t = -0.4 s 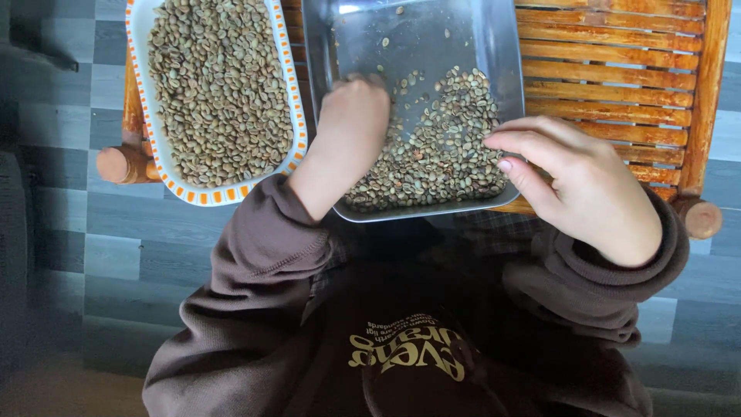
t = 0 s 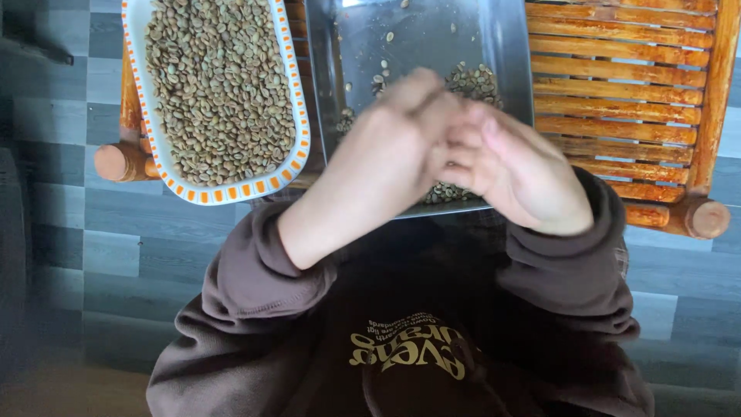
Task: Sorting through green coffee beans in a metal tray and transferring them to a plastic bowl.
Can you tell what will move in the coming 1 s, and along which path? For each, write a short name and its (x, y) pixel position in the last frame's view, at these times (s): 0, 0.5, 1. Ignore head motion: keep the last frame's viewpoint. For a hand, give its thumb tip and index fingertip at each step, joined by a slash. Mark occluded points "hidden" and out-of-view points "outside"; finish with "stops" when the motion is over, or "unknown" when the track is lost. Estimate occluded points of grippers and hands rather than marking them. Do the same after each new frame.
left hand: (433, 128)/(455, 117) (397, 172)/(405, 163) (416, 151)/(422, 145)
right hand: (486, 123)/(444, 118) (494, 151)/(462, 142) (488, 159)/(461, 155)

